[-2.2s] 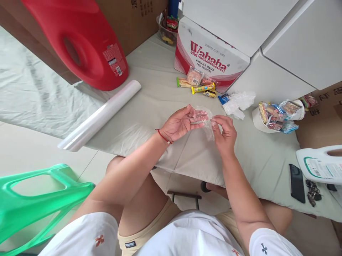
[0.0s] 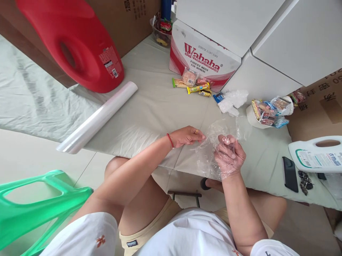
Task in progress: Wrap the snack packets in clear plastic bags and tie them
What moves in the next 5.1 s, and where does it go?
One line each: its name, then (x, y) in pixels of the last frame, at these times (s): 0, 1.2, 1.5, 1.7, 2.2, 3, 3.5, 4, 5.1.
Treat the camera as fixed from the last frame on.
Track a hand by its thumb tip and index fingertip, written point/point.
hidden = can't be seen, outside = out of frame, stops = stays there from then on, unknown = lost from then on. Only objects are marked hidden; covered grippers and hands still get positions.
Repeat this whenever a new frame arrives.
clear plastic wrap sheet: (219, 144) (212, 145) (208, 131) (205, 133) (207, 134) (203, 131) (204, 135) (206, 141) (206, 142)
left hand: (209, 138)/(204, 140) (192, 125)/(189, 125) (189, 114)/(185, 115) (188, 115)/(185, 116) (178, 114)/(178, 115) (174, 117)/(173, 119) (174, 129)/(173, 132) (179, 136)/(178, 139) (187, 120)/(184, 123)
right hand: (235, 141)/(234, 143) (238, 140)/(237, 139) (253, 137)/(235, 136) (227, 142)/(228, 137) (237, 131)/(239, 128) (220, 158)/(214, 156) (227, 163)/(221, 161) (225, 162)/(217, 159) (178, 166)/(177, 153)

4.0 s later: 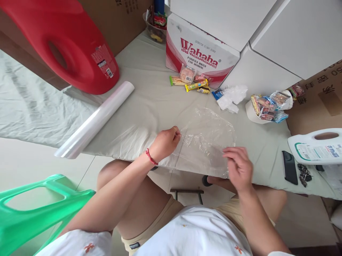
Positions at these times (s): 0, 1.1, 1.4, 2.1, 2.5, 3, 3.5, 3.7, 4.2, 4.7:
clear plastic wrap sheet: (206, 139) (206, 140) (204, 139) (203, 137) (201, 137) stops
left hand: (179, 136)/(179, 139) (186, 119)/(184, 122) (177, 115)/(175, 118) (197, 128)/(195, 125) (199, 137)/(195, 124) (198, 137)/(193, 124) unknown
right hand: (226, 159)/(218, 157) (180, 165)/(178, 152) (181, 164)/(178, 150) (175, 173)/(171, 159) (226, 123)/(225, 122) (225, 110)/(229, 112) (215, 110)/(221, 109) (217, 108)/(223, 108) (221, 107)/(225, 105) (223, 112)/(228, 111)

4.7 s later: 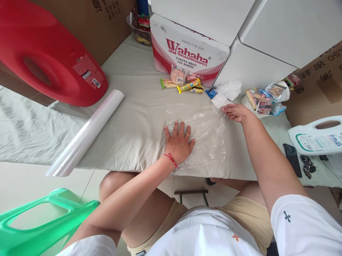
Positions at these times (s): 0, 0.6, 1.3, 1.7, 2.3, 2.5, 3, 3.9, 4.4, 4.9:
yellow and green snack bars: (182, 85) (182, 85) (182, 85) (182, 85) (182, 85) (182, 85) (179, 85) (172, 76) (168, 86) (168, 87)
clear packet with pink snack: (178, 75) (178, 75) (178, 75) (178, 75) (178, 75) (178, 75) (178, 75) (170, 65) (163, 76) (164, 80)
left hand: (194, 139)/(190, 127) (193, 138)/(188, 126) (193, 138)/(187, 126) (192, 135)/(187, 124) (188, 134)/(183, 123) (186, 133)/(182, 123) (186, 131)/(182, 121) stops
right hand: (218, 110)/(224, 109) (222, 149)/(223, 146) (228, 159)/(230, 160) (227, 164)/(227, 160) (226, 165)/(226, 162) (229, 152)/(231, 153) (192, 87)/(187, 81) (179, 85)/(178, 79) (178, 94)/(177, 89) (172, 95)/(173, 86)

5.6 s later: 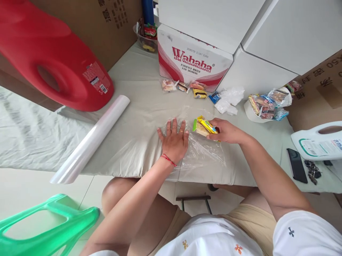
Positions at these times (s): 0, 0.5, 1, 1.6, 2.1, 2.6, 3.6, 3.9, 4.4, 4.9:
clear plastic wrap sheet: (196, 144) (196, 144) (196, 144) (196, 144) (195, 142) (194, 141) (190, 147) (184, 152) (190, 155) (195, 153)
yellow and green snack bars: (205, 127) (195, 129) (192, 133) (188, 132) (194, 132) (194, 132) (191, 134) (189, 135) (199, 133) (199, 134)
left hand: (187, 132)/(184, 122) (183, 129)/(180, 120) (176, 126)/(174, 117) (176, 126)/(172, 118) (181, 130)/(172, 118) (177, 131)/(168, 117) (169, 130)/(175, 121) (151, 134)/(154, 136) (192, 139)/(201, 135) (191, 140)/(199, 138)
right hand: (207, 137)/(209, 132) (199, 138)/(191, 124) (198, 137)/(188, 128) (191, 136)/(188, 127) (192, 114)/(192, 110) (191, 111)/(194, 107) (200, 142)/(191, 143) (200, 142)/(190, 144) (204, 146)/(197, 148) (209, 120)/(212, 121)

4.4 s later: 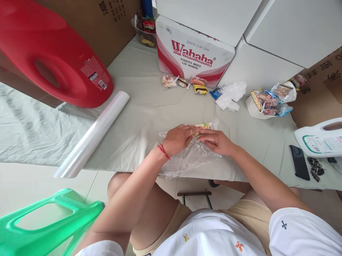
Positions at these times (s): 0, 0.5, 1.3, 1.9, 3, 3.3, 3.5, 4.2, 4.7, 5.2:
clear plastic wrap sheet: (190, 151) (195, 149) (196, 149) (197, 149) (189, 136) (183, 135) (183, 135) (186, 137) (189, 138) (190, 138)
yellow and green snack bars: (199, 129) (199, 130) (199, 132) (200, 133) (198, 133) (194, 135) (193, 135) (198, 139) (198, 141) (198, 143)
left hand: (192, 135)/(202, 131) (191, 136)/(199, 134) (189, 136)/(199, 134) (191, 140)/(197, 142) (187, 134)/(192, 134) (170, 119)/(170, 122) (168, 117)/(167, 116) (195, 131)/(200, 124) (193, 138)/(201, 131) (192, 139)/(201, 134)
right hand: (204, 142)/(197, 144) (210, 116)/(212, 117) (217, 125)/(216, 123) (219, 141)/(212, 135) (203, 120)/(200, 121) (199, 121)/(196, 122) (200, 121)/(196, 123) (201, 127)/(199, 130) (220, 130)/(218, 129) (223, 132)/(220, 135)

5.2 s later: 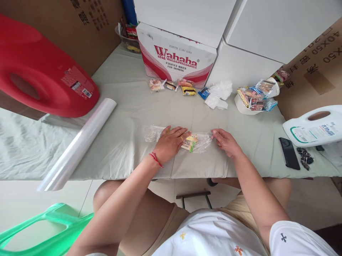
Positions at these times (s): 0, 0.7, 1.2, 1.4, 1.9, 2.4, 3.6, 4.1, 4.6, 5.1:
clear plastic wrap sheet: (181, 139) (174, 138) (156, 133) (175, 136) (173, 135) (168, 133) (167, 131) (167, 131) (180, 136) (186, 138)
yellow and green snack bars: (189, 143) (186, 144) (186, 142) (186, 139) (179, 138) (176, 137) (176, 136) (176, 136) (182, 137) (187, 139)
left hand: (182, 140)/(191, 134) (182, 140)/(192, 133) (187, 140)/(190, 136) (179, 138)/(187, 132) (171, 136)/(178, 126) (146, 121)/(151, 137) (144, 107)/(142, 110) (153, 118)/(144, 110) (180, 136)/(186, 133) (181, 136)/(185, 123)
right hand: (212, 130)/(210, 133) (187, 131)/(189, 128) (183, 147)/(185, 128) (199, 137)/(197, 129) (181, 141)/(180, 130) (180, 141)/(180, 131) (181, 141)/(180, 131) (181, 141)/(180, 131) (182, 141)/(180, 131) (185, 142)/(182, 131)

